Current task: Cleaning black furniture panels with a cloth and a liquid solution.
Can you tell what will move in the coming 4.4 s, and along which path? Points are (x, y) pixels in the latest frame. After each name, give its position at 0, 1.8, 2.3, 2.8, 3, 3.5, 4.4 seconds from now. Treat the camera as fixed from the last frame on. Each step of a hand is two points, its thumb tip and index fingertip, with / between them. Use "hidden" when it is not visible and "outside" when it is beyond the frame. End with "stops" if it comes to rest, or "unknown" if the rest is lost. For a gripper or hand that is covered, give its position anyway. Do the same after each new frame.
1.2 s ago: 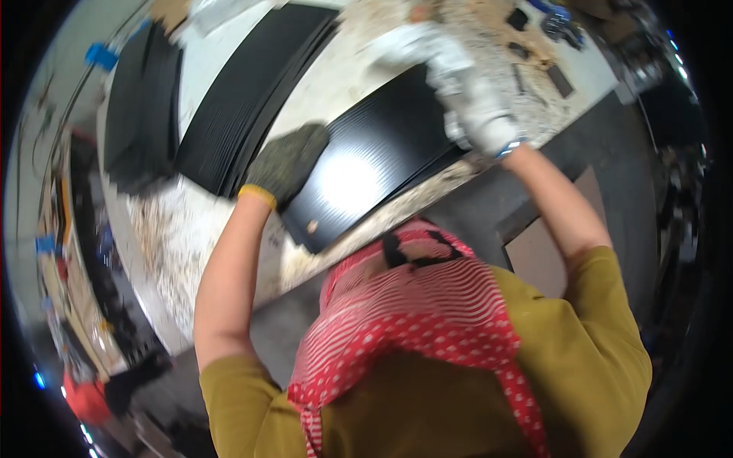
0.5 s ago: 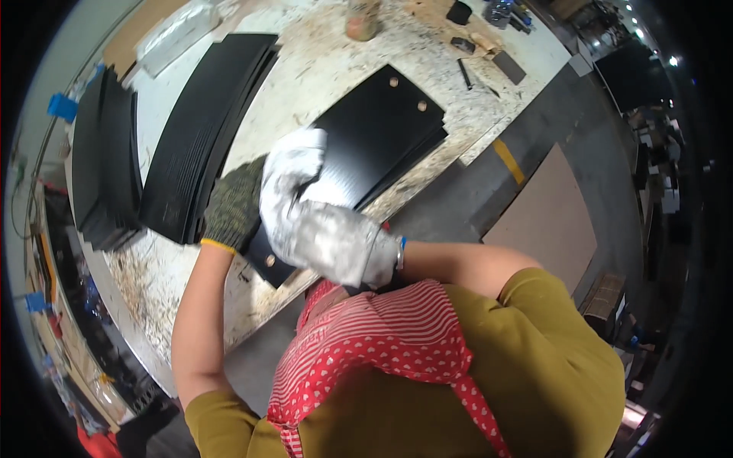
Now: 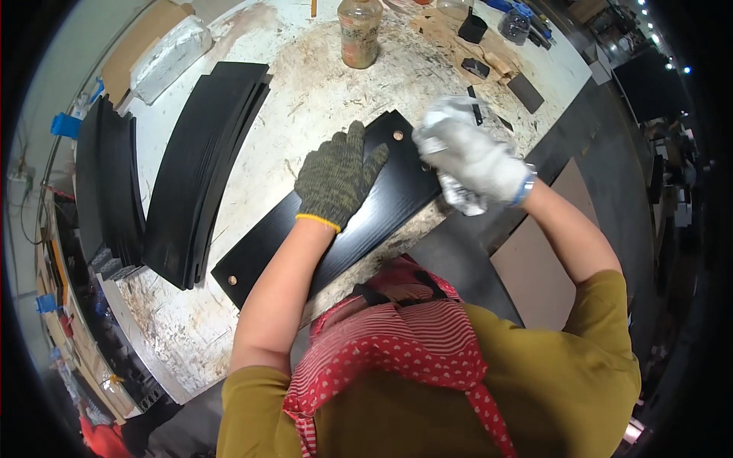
stained white cloth: (454, 143) (220, 312) (309, 55) (295, 103) (298, 105) (398, 123) (262, 262)
black wood-grain panel: (195, 166) (195, 166) (195, 166) (183, 189) (184, 198) (282, 261) (295, 240)
left hand: (383, 153)/(348, 129) (380, 236)/(359, 195) (194, 280)/(184, 268) (138, 267)/(141, 262) (134, 281)/(145, 257) (206, 294)/(222, 274) (224, 277)/(232, 259)
right hand: (429, 147)/(431, 135) (247, 303)/(238, 308) (280, 57)/(275, 42) (270, 107)/(253, 80) (281, 88)/(273, 74) (379, 101)/(365, 67) (283, 304)/(253, 297)

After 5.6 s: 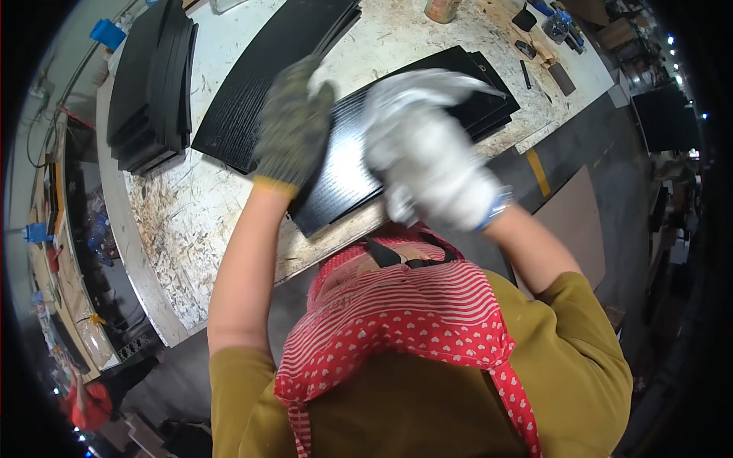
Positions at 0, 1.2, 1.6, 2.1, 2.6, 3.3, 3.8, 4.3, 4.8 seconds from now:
stained white cloth: (407, 109) (489, 69) (568, 110) (520, 64) (502, 61) (497, 61) (487, 53) (474, 64) (495, 43)
plastic bottle with orange cap: (442, 8) (442, 8) (442, 8) (442, 8) (442, 8) outside (482, 21) (480, 21) (452, 2)
black wood-grain panel: (378, 137) (400, 132) (394, 129) stops
left hand: (324, 90)/(312, 67) (342, 110)/(339, 100) (322, 78)/(342, 68) (504, 45)/(489, 36) (481, 26)/(466, 13) (464, 8)/outside (455, 25)/outside (445, 15)/(471, 2) (440, 18)/outside
right hand: (402, 177)/(391, 157) (483, 83)/(481, 86) (575, 96)/(571, 97) (545, 60)/(540, 48) (516, 64)/(489, 59) (516, 65)/(503, 57) (508, 55)/(491, 49) (482, 90)/(486, 64) (514, 43)/(501, 37)

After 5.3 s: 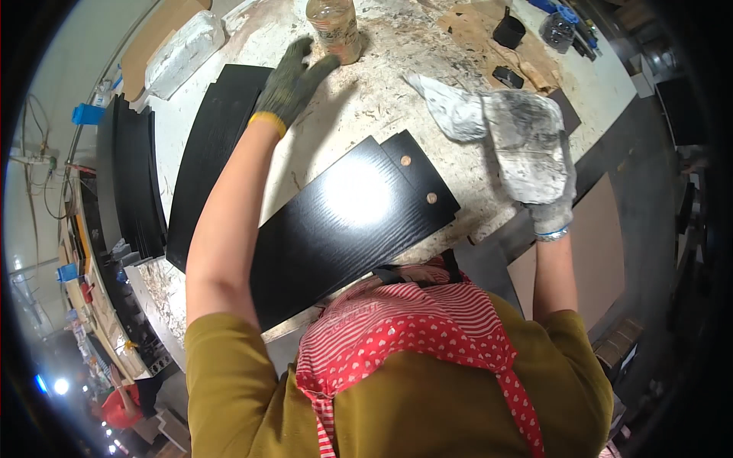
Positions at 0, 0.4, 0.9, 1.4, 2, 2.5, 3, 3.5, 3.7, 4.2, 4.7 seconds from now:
stained white cloth: (510, 135) (507, 227) (390, 173) (491, 200) (416, 149) (347, 195) (395, 221) (377, 214) (272, 297) (259, 281) (300, 264)
black wood-grain panel: (330, 227) (330, 227) (330, 227) (330, 227) (330, 227) (330, 227) (312, 247) (293, 260) (296, 268) stops
left hand: (334, 69)/(302, 43) (312, 221)/(290, 186) (318, 217)/(298, 183) (314, 216)/(296, 183) (305, 209)/(299, 184) (296, 209)/(295, 176) (263, 229)/(264, 214) (261, 223)/(278, 205) (258, 227)/(276, 211) (269, 227)/(279, 206) (256, 230)/(269, 211)
right hand: (561, 136)/(534, 121) (530, 230)/(515, 192) (365, 185)/(367, 162) (468, 182)/(480, 159) (343, 137)/(356, 131) (297, 253)/(313, 237) (339, 235)/(339, 224) (348, 251)/(349, 222) (280, 330)/(267, 317) (269, 330)/(267, 321) (301, 309)/(291, 298)

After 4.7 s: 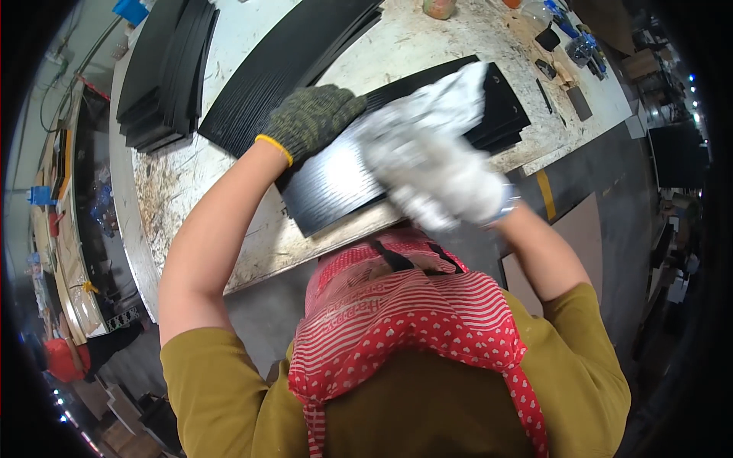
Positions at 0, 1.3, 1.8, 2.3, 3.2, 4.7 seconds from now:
stained white cloth: (424, 120) (396, 118) (464, 94) (388, 57) (260, 145) (505, 59)
black wood-grain panel: (389, 140) (389, 140) (389, 140) (389, 140) (389, 140) (423, 123)
left hand: (337, 113)/(357, 100) (386, 101)/(378, 90) (374, 103)/(383, 89) (461, 114)/(448, 86) (468, 108)/(454, 84) (343, 144)/(306, 124)
right hand: (399, 181)/(391, 167) (419, 184)/(407, 175) (483, 152)/(474, 140) (418, 94)/(397, 83) (289, 131)/(269, 129) (484, 68)/(486, 56)

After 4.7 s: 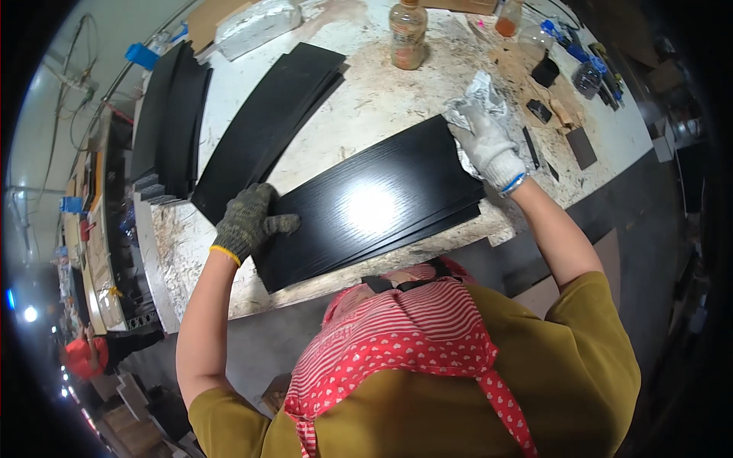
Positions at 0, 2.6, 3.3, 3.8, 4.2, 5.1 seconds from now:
stained white cloth: (479, 112) (449, 135) (303, 217) (369, 185) (289, 181) (261, 179)
black wood-grain panel: (366, 204) (350, 217) (359, 204) (364, 211) (350, 217) (350, 217)
left hand: (297, 223)/(272, 200) (295, 204)/(314, 186) (310, 202)/(325, 178) (301, 204)/(305, 187) (400, 258)/(398, 213) (397, 289)/(404, 249)
right hand: (451, 128)/(459, 110) (441, 156)/(442, 145) (303, 257)/(300, 250) (350, 229)/(342, 214) (310, 242)/(293, 226) (244, 257)/(245, 247)

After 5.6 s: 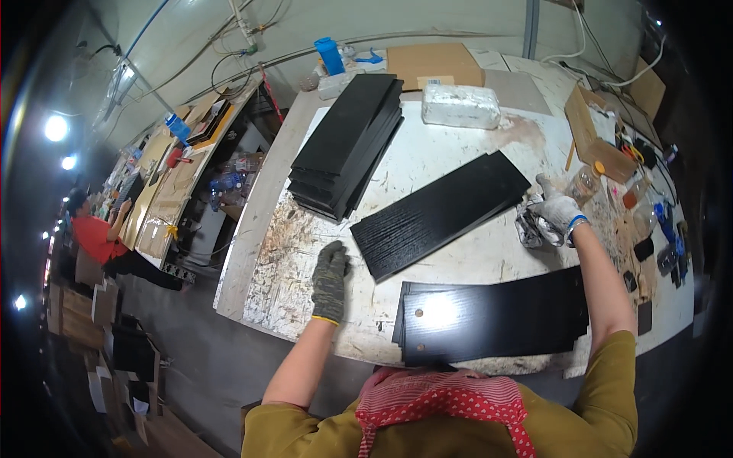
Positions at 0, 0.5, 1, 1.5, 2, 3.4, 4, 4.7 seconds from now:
stained white cloth: (534, 223) (526, 221) (605, 232) (541, 294) (525, 264) (540, 289) (485, 321) (560, 294)
black wood-grain panel: (438, 214) (442, 213) (461, 240) (468, 317) (466, 314) (451, 316) (451, 315) (461, 313)
left hand: (350, 256)/(348, 247) (378, 234)/(367, 230) (367, 264)/(382, 254) (398, 294)/(403, 289) (400, 292)/(408, 288) (396, 294)/(410, 289) (391, 292)/(407, 290) (458, 288)/(460, 253)
right hand: (533, 210)/(540, 180) (520, 209)/(526, 185) (596, 222)/(592, 196) (538, 309)/(548, 282) (520, 279)/(533, 264) (504, 307)/(514, 288) (455, 359)/(450, 342) (542, 316)/(554, 304)

